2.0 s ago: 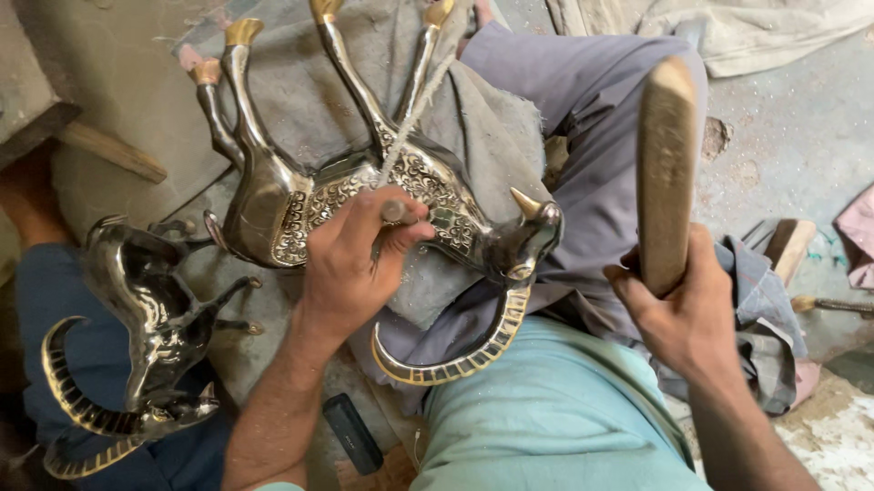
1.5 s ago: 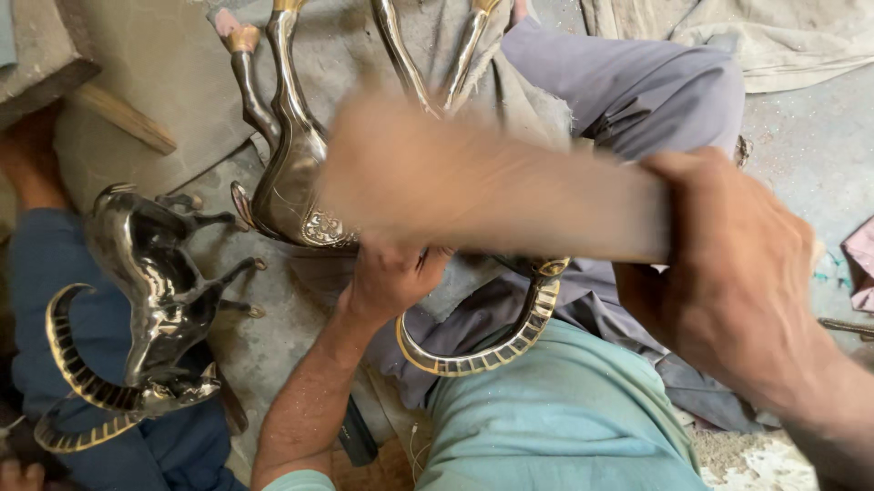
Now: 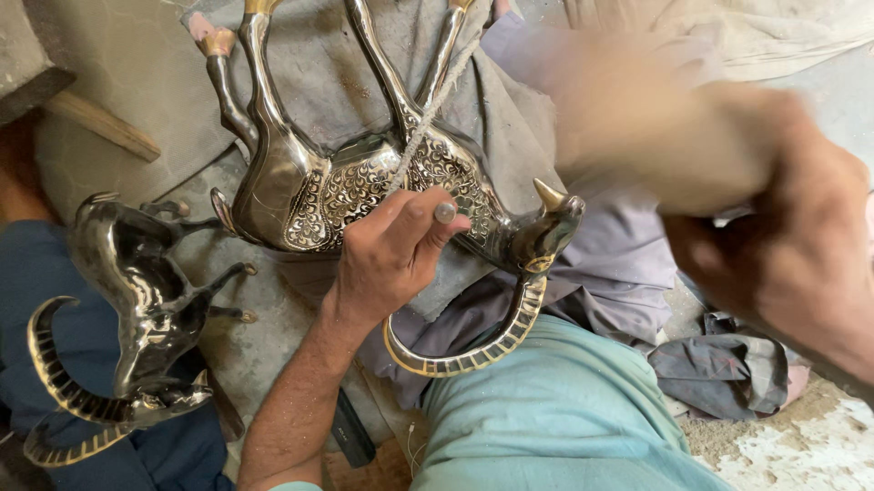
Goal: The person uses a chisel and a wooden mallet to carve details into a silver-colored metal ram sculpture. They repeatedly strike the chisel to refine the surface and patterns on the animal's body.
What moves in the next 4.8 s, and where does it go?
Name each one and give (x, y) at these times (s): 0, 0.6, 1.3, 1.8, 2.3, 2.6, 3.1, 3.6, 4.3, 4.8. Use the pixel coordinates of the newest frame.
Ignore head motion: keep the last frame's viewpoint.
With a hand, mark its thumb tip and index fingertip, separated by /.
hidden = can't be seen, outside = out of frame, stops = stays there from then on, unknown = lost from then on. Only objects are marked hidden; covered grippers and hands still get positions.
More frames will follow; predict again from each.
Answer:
wooden mallet stick: (676, 136) (748, 99) (612, 197) (574, 263) (650, 195) (682, 202) (744, 170) (638, 208) (741, 192) (656, 208)
metal chisel: (444, 213) (449, 214) (432, 222) (419, 228) (423, 197) (491, 207) (502, 205) (506, 208) (513, 212) (468, 220)
left hand: (465, 222)/(447, 196) (456, 225)/(443, 200) (451, 234)/(447, 212) (447, 236)/(423, 214) (452, 212)/(436, 176) (483, 226)/(489, 188) (488, 225)/(497, 188) (484, 225)/(501, 192) (485, 231)/(510, 196) (489, 231)/(494, 189)
right hand: (655, 193)/(671, 87) (647, 184)/(670, 126) (703, 189)/(671, 141) (644, 210)/(634, 143) (646, 254)/(693, 223) (685, 235)/(722, 206) (666, 204)/(694, 176) (676, 208)/(691, 181) (680, 222)/(702, 198) (689, 226)/(695, 185)

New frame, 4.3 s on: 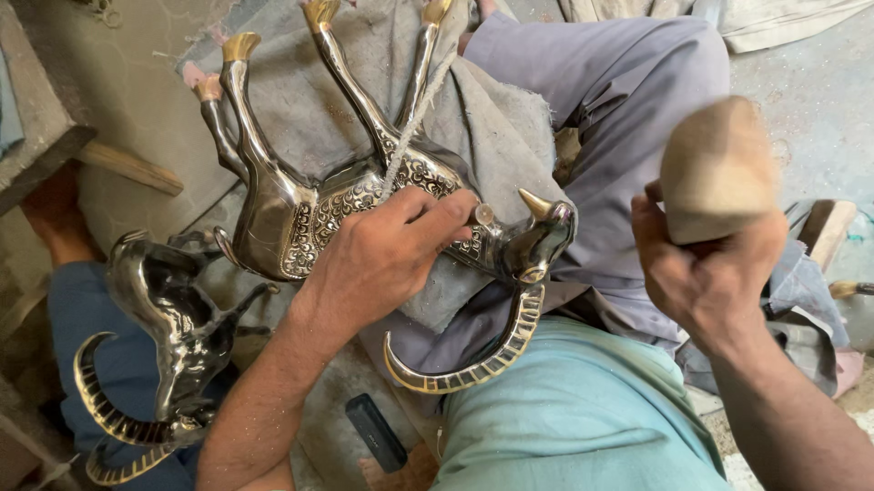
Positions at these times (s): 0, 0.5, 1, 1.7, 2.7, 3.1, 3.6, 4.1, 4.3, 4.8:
wooden mallet stick: (717, 175) (633, 198) (603, 176) (562, 136) (597, 156) (572, 198) (578, 183) (591, 168) (597, 144) (611, 186)
metal chisel: (479, 215) (433, 228) (383, 242) hidden (419, 222) (426, 220) (433, 217) (440, 215) (445, 215) hidden
left hand: (455, 237)/(474, 201) (458, 237)/(456, 195) (410, 238)/(388, 224) (430, 224)/(407, 191) (446, 226)/(420, 206) (448, 227)/(432, 203) (449, 227)/(434, 205) (457, 223)/(442, 195) (468, 223)/(447, 204) (451, 228)/(450, 200)
right hand: (657, 211)/(675, 184) (671, 213)/(670, 171) (686, 198)/(671, 151) (651, 138)/(619, 100) (690, 203)/(669, 113) (676, 212)/(615, 129) (701, 203)/(648, 96) (707, 198)/(620, 117) (689, 200)/(636, 96) (716, 194)/(633, 128)

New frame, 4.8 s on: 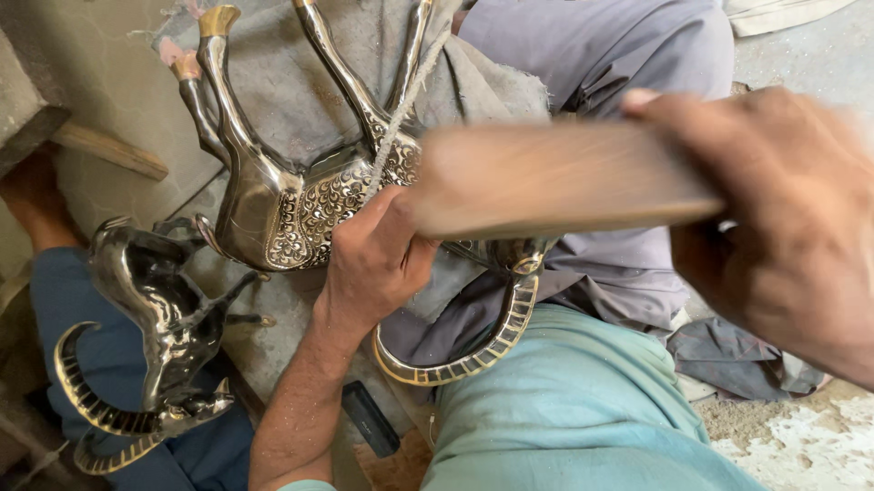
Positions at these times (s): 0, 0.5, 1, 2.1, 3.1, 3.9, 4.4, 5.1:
wooden mallet stick: (601, 175) (605, 188) (639, 176) (752, 6) (645, 100) (645, 137) (647, 189) (606, 184)
metal chisel: hidden hidden hidden (435, 188) (435, 178) (414, 179) (401, 180) (532, 185)
left hand: (436, 218)/(433, 189) (426, 220)/(436, 177) (450, 218)/(444, 187) (460, 198)/(437, 169) (455, 190)/(440, 159) (447, 196)/(440, 160) (435, 188)/(414, 171) (512, 218)/(532, 173)
right hand: (710, 182)/(624, 112) (685, 186)/(631, 112) (690, 184)/(631, 107) (654, 147)/(660, 81) (668, 128)/(657, 67) (667, 152)/(671, 93) (740, 229)/(747, 153) (600, 261)/(627, 225)

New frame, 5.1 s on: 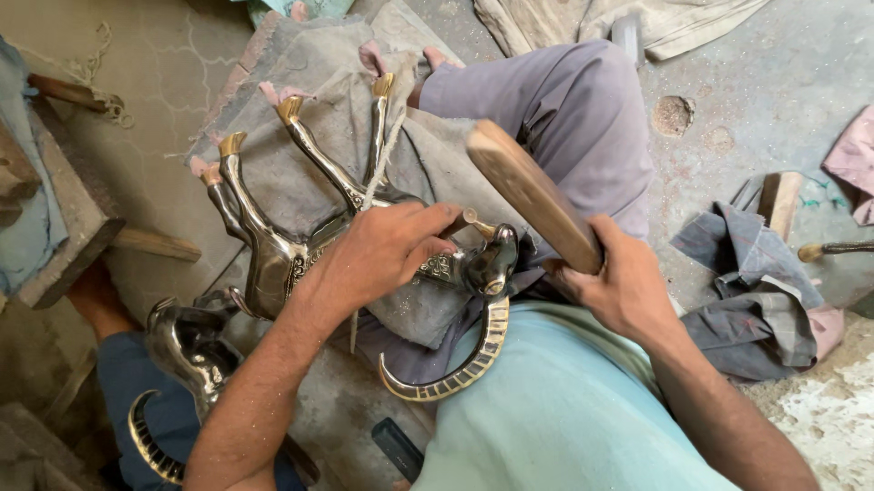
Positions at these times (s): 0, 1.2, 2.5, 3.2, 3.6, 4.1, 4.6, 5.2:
wooden mallet stick: (544, 202) (554, 204) (603, 213) (598, 184) (689, 194) (568, 231) (642, 214) (665, 215)
metal chisel: (462, 220) (476, 221) (479, 227) (455, 235) (468, 238) (468, 243) (475, 245) (478, 245)
left hand: (452, 249)/(458, 210) (457, 247)/(471, 213) (460, 254)/(475, 219) (439, 256)/(449, 222) (447, 255)/(459, 229) (443, 261)/(459, 233) (443, 260)/(464, 234) (445, 262)/(461, 240)
right hand: (554, 269)/(571, 233) (552, 262)/(569, 239) (566, 265)/(585, 246) (593, 250)/(625, 204) (578, 254)/(596, 223) (574, 267)/(586, 229) (575, 253)/(598, 226) (585, 264)/(598, 239)

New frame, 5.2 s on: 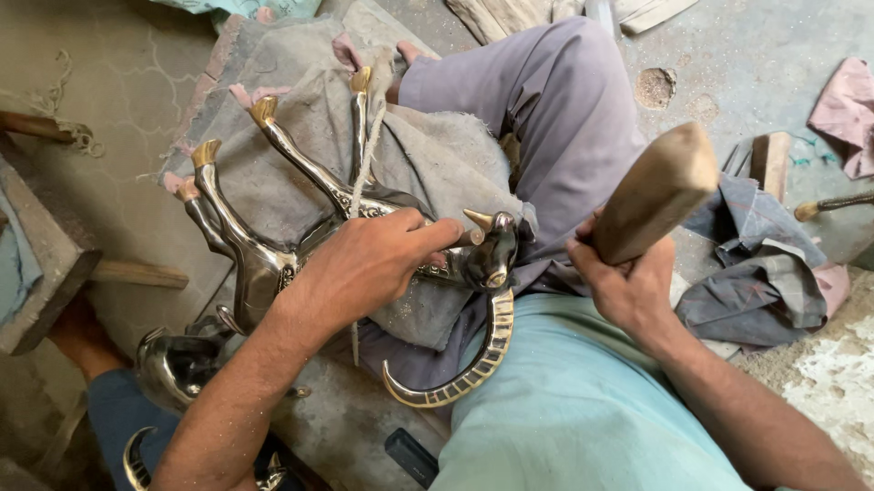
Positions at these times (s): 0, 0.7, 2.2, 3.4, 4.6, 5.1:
wooden mallet stick: (653, 194) (597, 187) (458, 173) (463, 174) (489, 209) (489, 176)
metal chisel: (468, 237) (384, 237) (396, 258) (403, 252) (394, 259) (401, 243)
left hand: (436, 257)/(451, 233) (402, 259)/(385, 236) (415, 267)/(396, 246) (420, 265)/(401, 248) (410, 271)/(388, 252) (413, 260)/(390, 246)
right hand: (577, 250)/(588, 223) (628, 227)/(637, 182) (521, 211)/(453, 145) (539, 212)/(499, 164) (544, 195)/(492, 168) (541, 184)/(493, 159)

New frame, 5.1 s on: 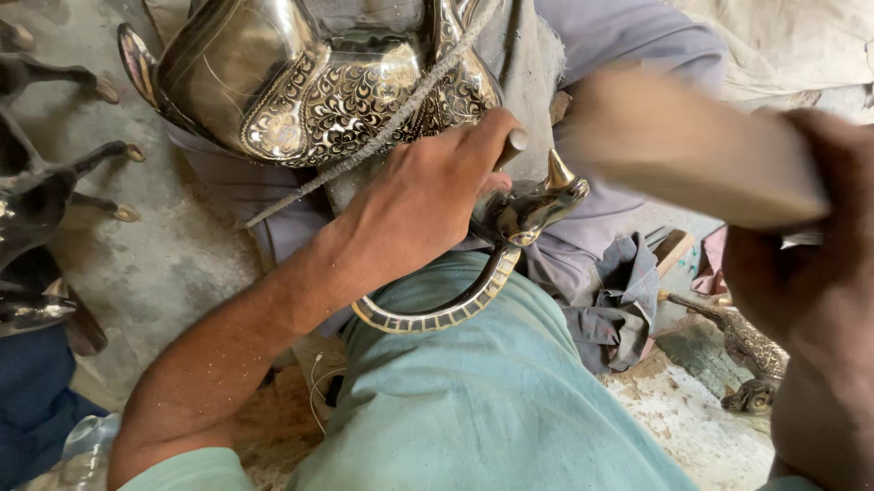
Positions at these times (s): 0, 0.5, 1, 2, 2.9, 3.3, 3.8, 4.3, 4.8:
wooden mallet stick: (710, 150) (719, 145) (677, 148) (688, 176) (682, 201) (778, 209) (777, 172) (747, 184) (703, 181)
metal chisel: (511, 146) (490, 165) hidden hidden hidden (519, 132) (576, 157) (570, 163) (554, 176)
left hand: (506, 175)/(495, 139) (505, 198)/(493, 155) (524, 184)/(513, 142) (527, 201)/(524, 161) (530, 205)/(530, 168) (555, 168)/(533, 115) (582, 189)/(588, 129) (582, 194)/(579, 144) (571, 200)/(573, 144)
right hand: (764, 201)/(763, 139) (792, 195)/(814, 125) (776, 174)/(754, 101) (795, 215)/(791, 143) (756, 232)/(767, 159) (789, 239)/(844, 183) (797, 212)/(849, 151) (797, 218)/(824, 155) (768, 209)/(791, 154)

